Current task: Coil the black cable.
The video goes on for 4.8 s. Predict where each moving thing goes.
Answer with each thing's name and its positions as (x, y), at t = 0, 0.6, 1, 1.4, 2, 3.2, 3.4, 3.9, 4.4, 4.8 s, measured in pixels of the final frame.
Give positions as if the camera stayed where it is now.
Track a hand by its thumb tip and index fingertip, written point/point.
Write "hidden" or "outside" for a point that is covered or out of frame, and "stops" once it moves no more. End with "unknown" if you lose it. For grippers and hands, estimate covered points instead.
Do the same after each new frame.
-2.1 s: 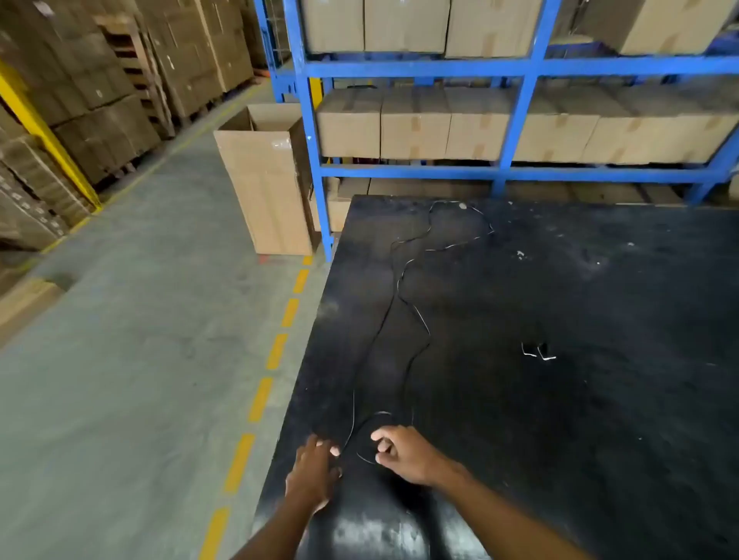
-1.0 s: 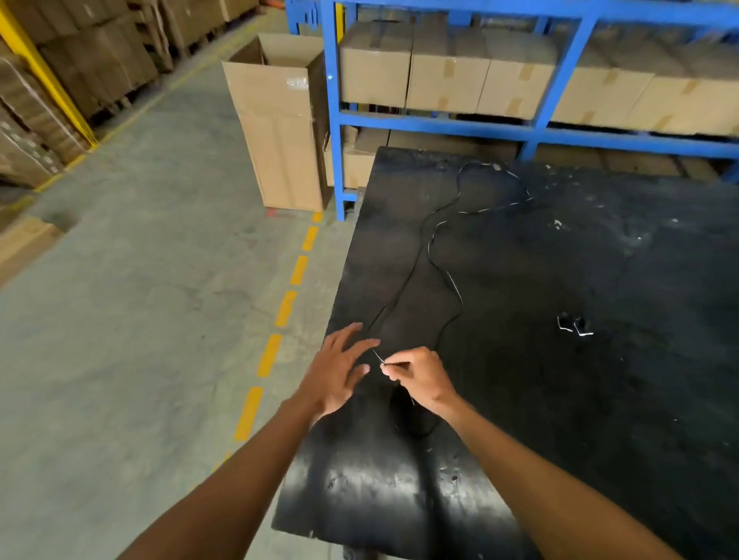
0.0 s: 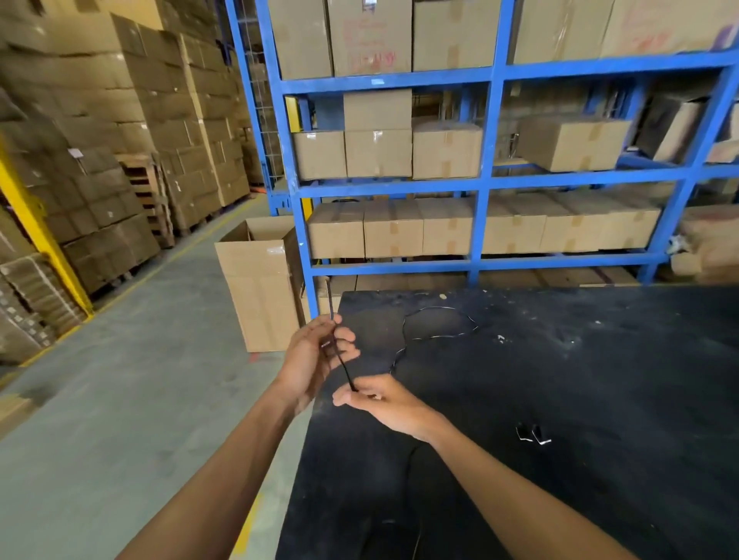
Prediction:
black cable: (395, 365) (408, 375) (385, 355) (386, 387) (288, 362) (362, 375) (356, 352) (268, 399) (356, 376) (260, 364)
left hand: (334, 322)/(344, 322) (296, 283)/(303, 311) (298, 321)/(291, 351) (270, 308)/(297, 311) (236, 317)/(254, 328) (252, 325)/(240, 347) (252, 323)/(257, 351) (208, 286)/(207, 292) (252, 339)/(259, 367) (204, 290)/(216, 292)
right hand: (345, 393)/(339, 405) (343, 330)/(364, 355) (326, 279)/(314, 300) (284, 323)/(275, 338) (312, 347)/(326, 371) (308, 325)/(314, 342) (269, 287)/(267, 312) (264, 405)/(279, 433) (277, 297)/(280, 320) (257, 392)/(260, 424)

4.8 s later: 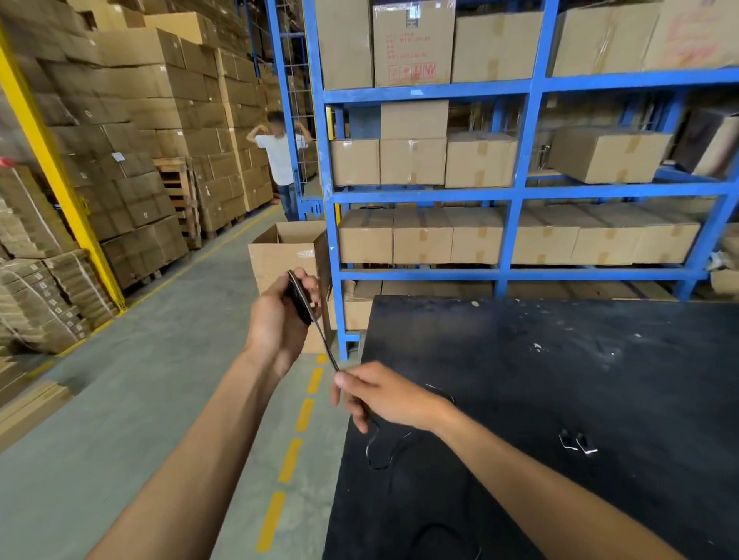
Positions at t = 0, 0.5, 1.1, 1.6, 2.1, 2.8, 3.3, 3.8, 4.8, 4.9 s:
black cable: (328, 352) (375, 342) (364, 332) (401, 334) (385, 332) (391, 312) (390, 328) (375, 289) (396, 320) (377, 309)
left hand: (291, 277)/(306, 279) (359, 341)/(358, 365) (349, 268)/(364, 276) (397, 325)/(405, 355) (377, 277)/(386, 279) (375, 294)/(401, 311) (389, 286)/(384, 303) (374, 279)/(385, 305) (393, 304)/(401, 334) (368, 293)/(388, 314)
right hand: (338, 375)/(341, 405) (400, 297)/(402, 322) (374, 391)/(382, 426) (422, 302)/(424, 329) (400, 389)/(408, 423) (411, 318)/(409, 344) (423, 361)/(436, 384) (402, 317)/(405, 315) (414, 292)/(416, 316) (406, 300)/(405, 328)

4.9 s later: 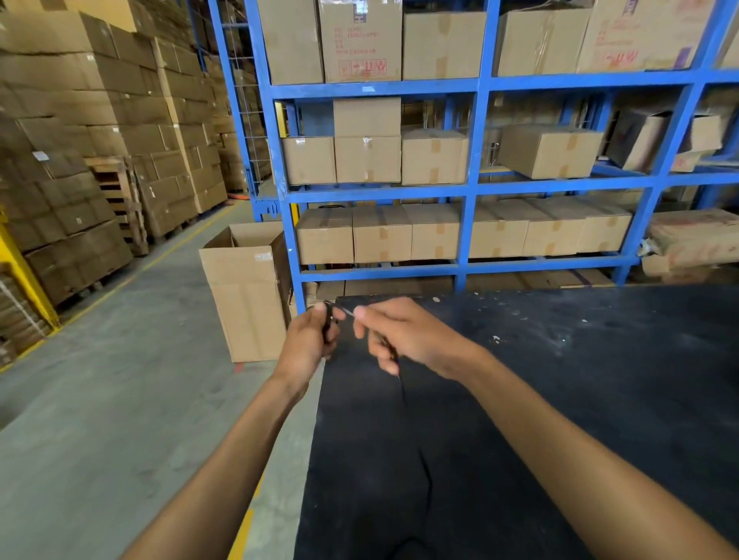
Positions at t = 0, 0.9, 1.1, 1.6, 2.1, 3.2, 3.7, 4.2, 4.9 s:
black cable: (330, 320) (345, 344) (329, 323) (358, 341) (356, 315) (355, 343) (364, 308) (419, 347) (477, 319)
left hand: (322, 302)/(343, 324) (347, 324)/(350, 361) (323, 293)/(353, 310) (356, 303)/(350, 327) (344, 286)/(371, 310) (354, 315)/(368, 356) (350, 277)/(362, 288) (419, 313)/(415, 344) (473, 299)/(476, 334)
right hand: (359, 309)/(360, 340) (377, 293)/(374, 317) (358, 323)/(348, 344) (413, 360)/(420, 384) (392, 311)/(386, 340) (402, 301)/(400, 331) (377, 392)/(379, 431) (445, 318)/(442, 321) (481, 298)/(494, 283)

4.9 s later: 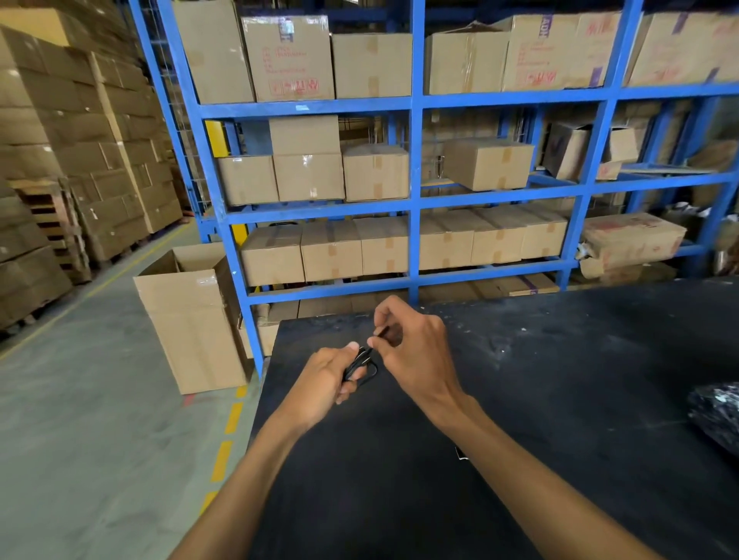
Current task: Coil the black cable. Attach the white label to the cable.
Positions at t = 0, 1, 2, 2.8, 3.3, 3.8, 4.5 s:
black cable: (360, 364) (361, 345) (377, 349) (391, 326) (399, 329) (413, 358) (413, 388)
left hand: (357, 341)/(359, 381) (364, 316)/(380, 350) (369, 325)/(350, 344) (387, 299)/(390, 335) (392, 301)/(391, 327) (405, 335)/(404, 359) (404, 370)/(403, 391)
right hand: (368, 339)/(375, 324) (357, 347)/(362, 343) (385, 342)/(372, 303) (404, 310)/(401, 300) (410, 311)/(404, 299) (426, 343)/(419, 337) (478, 444)/(459, 429)

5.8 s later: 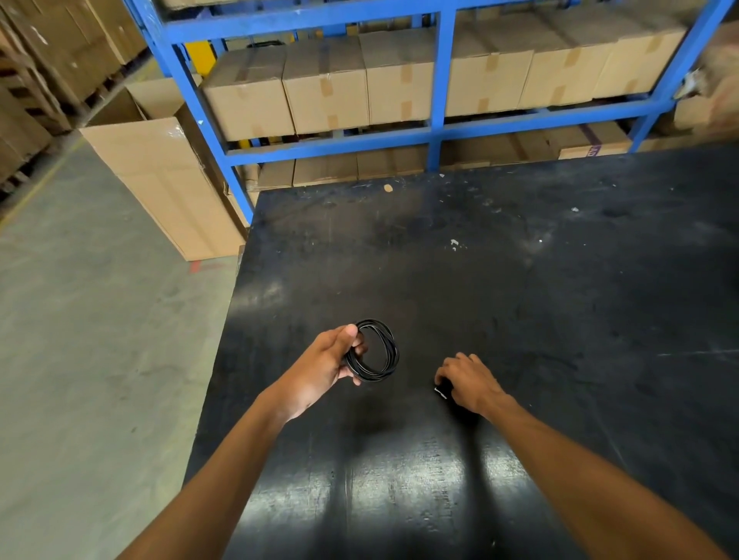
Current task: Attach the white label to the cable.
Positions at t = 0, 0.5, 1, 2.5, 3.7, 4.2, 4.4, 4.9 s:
black cable: (372, 350) (377, 349) (373, 358) (322, 374) (335, 382) (344, 377) (341, 373) (361, 370)
white label with black backing: (443, 389) (412, 357) (378, 345) (337, 376) (362, 379) (369, 378) (360, 367) (377, 355)
left hand: (357, 326)/(357, 354) (362, 325)/(365, 353) (356, 329)/(376, 363) (296, 344)/(334, 369) (316, 352)/(331, 361) (318, 353)/(327, 379) (311, 352)/(323, 377) (331, 355)/(345, 378)
right hand: (457, 380)/(435, 376) (420, 356)/(417, 347) (394, 333)/(400, 311) (333, 387)/(329, 354) (366, 363)/(371, 361) (383, 348)/(417, 356) (368, 353)/(375, 331) (383, 349)/(384, 348)

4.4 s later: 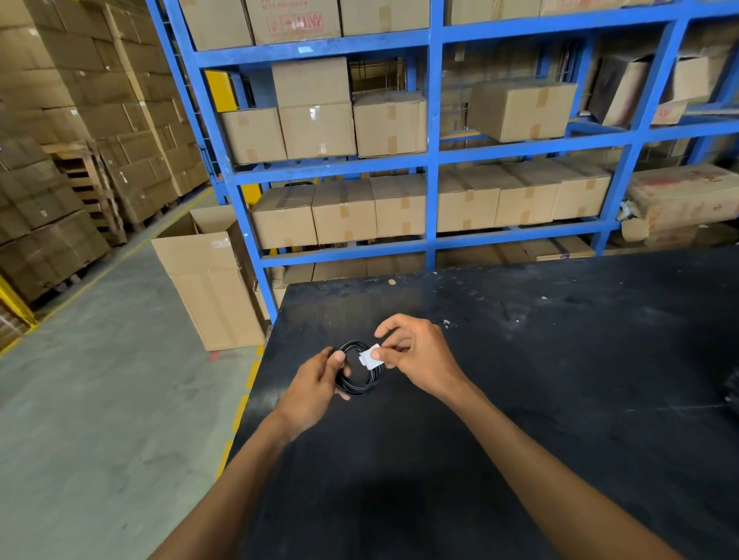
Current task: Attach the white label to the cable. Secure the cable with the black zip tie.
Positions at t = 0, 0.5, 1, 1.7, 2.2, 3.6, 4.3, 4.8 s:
black cable: (358, 368) (371, 366) (389, 365) (411, 360) (419, 364) (437, 384) (437, 386) (432, 377)
white label with black backing: (371, 358) (381, 354) (402, 350) (427, 344) (433, 350) (443, 369) (442, 372) (437, 361)
black tie with white edge: (475, 428) (475, 428) (475, 428) (475, 428) (475, 428) (475, 428) (468, 436) (459, 445)
left hand: (340, 351)/(346, 374) (353, 352)/(360, 375) (372, 350)/(379, 372) (397, 348)/(405, 362) (403, 353)/(413, 371) (424, 379)/(432, 390) (424, 381)/(432, 392) (418, 372)/(427, 382)
right hand: (376, 353)/(380, 339) (385, 353)/(386, 354) (401, 354)/(409, 353) (426, 345)/(434, 351) (432, 353)/(434, 347) (496, 428)/(468, 410) (469, 431)/(475, 430) (462, 441)/(466, 444)

